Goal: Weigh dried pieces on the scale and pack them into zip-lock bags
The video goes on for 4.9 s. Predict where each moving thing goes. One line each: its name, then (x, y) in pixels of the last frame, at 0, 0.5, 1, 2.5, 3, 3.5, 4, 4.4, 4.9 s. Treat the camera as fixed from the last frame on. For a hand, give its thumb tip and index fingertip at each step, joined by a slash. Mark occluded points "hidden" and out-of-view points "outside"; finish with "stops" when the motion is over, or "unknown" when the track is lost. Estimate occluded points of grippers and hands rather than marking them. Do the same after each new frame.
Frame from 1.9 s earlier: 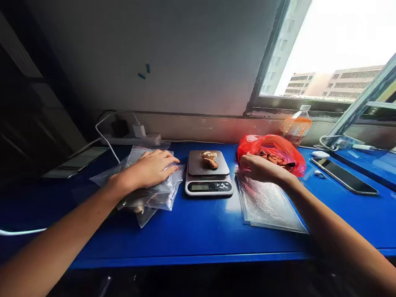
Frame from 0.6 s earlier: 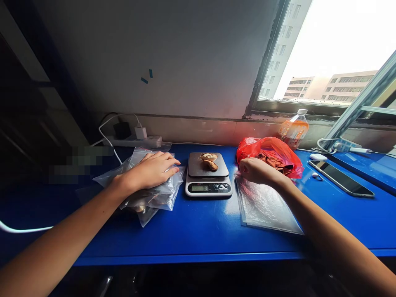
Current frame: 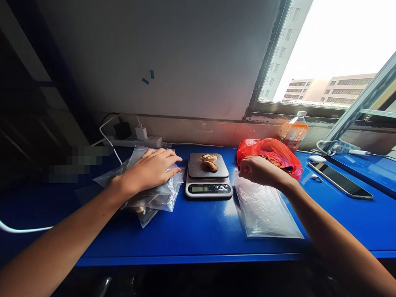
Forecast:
clear zip-lock bag: (265, 208) (247, 224) (238, 238) (188, 241) (193, 244) (193, 249) (196, 240) (181, 247) (198, 200)
left hand: (180, 167)/(182, 161) (202, 189)/(210, 183) (206, 194)/(207, 189) (204, 188)/(207, 193) (209, 191)/(210, 193) (208, 195)/(211, 202) (207, 198)/(207, 206) (210, 203)/(208, 207) (215, 223)/(215, 167)
right hand: (241, 174)/(245, 177) (218, 183)/(219, 185) (211, 188)/(214, 192) (209, 196)/(215, 189) (212, 190)/(216, 189) (213, 203)/(215, 191) (216, 203)/(211, 204) (216, 234)/(203, 211) (223, 219)/(210, 173)

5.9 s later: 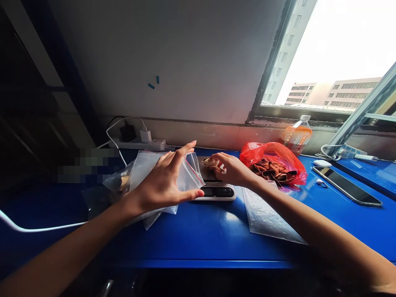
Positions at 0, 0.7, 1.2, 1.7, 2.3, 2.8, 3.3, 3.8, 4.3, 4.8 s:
clear zip-lock bag: (183, 176) (181, 172) (193, 188) (205, 189) (216, 210) (216, 208) (209, 196) (164, 161) (153, 166) (153, 166)
bunch of tan and dark dried peel: (211, 165) (180, 174) (195, 171) (201, 192) (212, 214) (212, 211) (207, 205) (164, 172) (154, 163) (154, 163)
left hand: (201, 194)/(195, 145) (201, 185)/(190, 141) (184, 152)/(179, 139) (188, 155)/(183, 151) (197, 170)/(191, 161) (199, 169)/(197, 171) (191, 164)/(191, 167) (145, 126)/(146, 125) (142, 135)/(144, 134) (157, 154)/(155, 163)
right hand: (218, 172)/(209, 162) (200, 164)/(193, 155) (218, 155)/(214, 156) (229, 160)/(225, 151) (210, 172)/(199, 159) (206, 172)/(191, 155) (228, 164)/(224, 147) (287, 157)/(287, 156) unknown

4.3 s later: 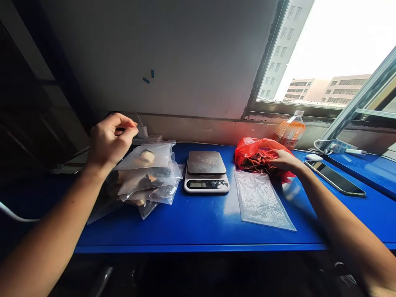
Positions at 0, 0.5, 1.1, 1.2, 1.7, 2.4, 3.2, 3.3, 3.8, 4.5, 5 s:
curled tan dried peel: hidden (268, 152) (203, 162) stops
dark brown dried peel: hidden hidden hidden hidden hidden (253, 157) (218, 164) stops
left hand: (135, 128)/(138, 128) (150, 147)/(149, 155) (170, 158)/(168, 165) (168, 157)/(168, 163) (182, 172)/(182, 177) (174, 176)/(173, 184) (175, 179)/(174, 188) (175, 179)/(174, 188) (176, 182)/(181, 189) (178, 183)/(180, 190) (178, 191)/(183, 196)

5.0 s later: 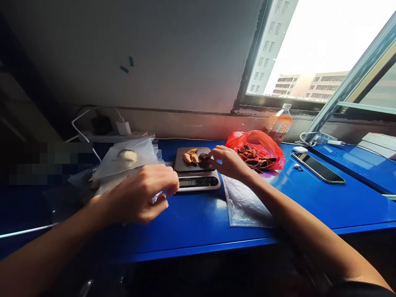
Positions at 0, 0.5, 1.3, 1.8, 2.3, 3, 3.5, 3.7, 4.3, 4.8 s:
dark brown dried peel: (205, 160) (266, 151) hidden hidden hidden hidden hidden hidden hidden hidden
small tan dried peel: hidden hidden hidden hidden hidden (212, 159) (204, 159) stops
left hand: (162, 193)/(168, 199) (165, 191)/(171, 198) (171, 193)/(178, 197) (172, 193)/(179, 198) (173, 190)/(180, 196) (174, 187)/(179, 191) (176, 192)/(181, 196) (175, 191)/(180, 195) (168, 192)/(170, 199) (163, 192)/(160, 201)
right hand: (210, 160)/(210, 160) (265, 148)/(264, 145) (241, 156)/(241, 159) (244, 153)/(242, 154) unknown

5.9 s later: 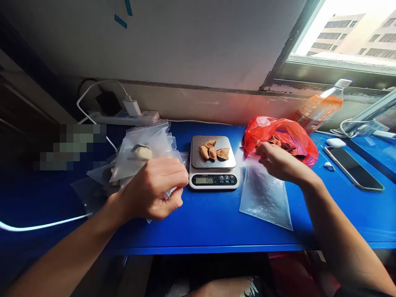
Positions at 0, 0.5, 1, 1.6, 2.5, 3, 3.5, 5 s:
clear zip-lock bag: (266, 191) (256, 202) (215, 252) (202, 265) (208, 296) hidden hidden hidden
small tan dried peel: (223, 153) (223, 153) (223, 153) (223, 153) (223, 153) (223, 153) (214, 154) hidden
left hand: (179, 189)/(181, 197) (208, 204)/(210, 212) (220, 188)/(221, 185) (219, 195)/(216, 198) (229, 209)/(231, 205) (242, 262)/(240, 188) outside/(165, 213) (279, 216)/(230, 142)
right hand: (262, 161)/(259, 159) (263, 160)/(267, 153) (230, 181)/(242, 174) (223, 190)/(230, 184) (240, 244)/(222, 207) (249, 217)/(233, 177) (201, 166)/(202, 154) (258, 190)/(253, 172)

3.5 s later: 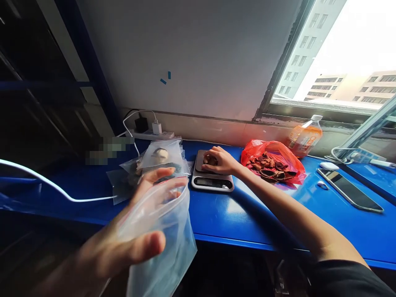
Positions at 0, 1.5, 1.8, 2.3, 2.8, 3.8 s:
clear zip-lock bag: (164, 235) (218, 185) (223, 182) (234, 190) (227, 186) (225, 184)
curled tan dried peel: (209, 159) hidden hidden (232, 208) (219, 198) (218, 206)
small tan dried peel: (214, 162) hidden hidden (242, 205) (229, 197) (229, 201)
left hand: (166, 223)/(176, 172) (250, 187)/(217, 135) (249, 193)/(221, 137) (214, 152)/(209, 142) (217, 156)/(213, 148) (225, 157)/(217, 156)
right hand: (203, 169)/(205, 161) (228, 155)/(231, 154) (233, 182)/(239, 187) (264, 169)/(259, 156) (249, 167)/(243, 145) (252, 168)/(251, 153)

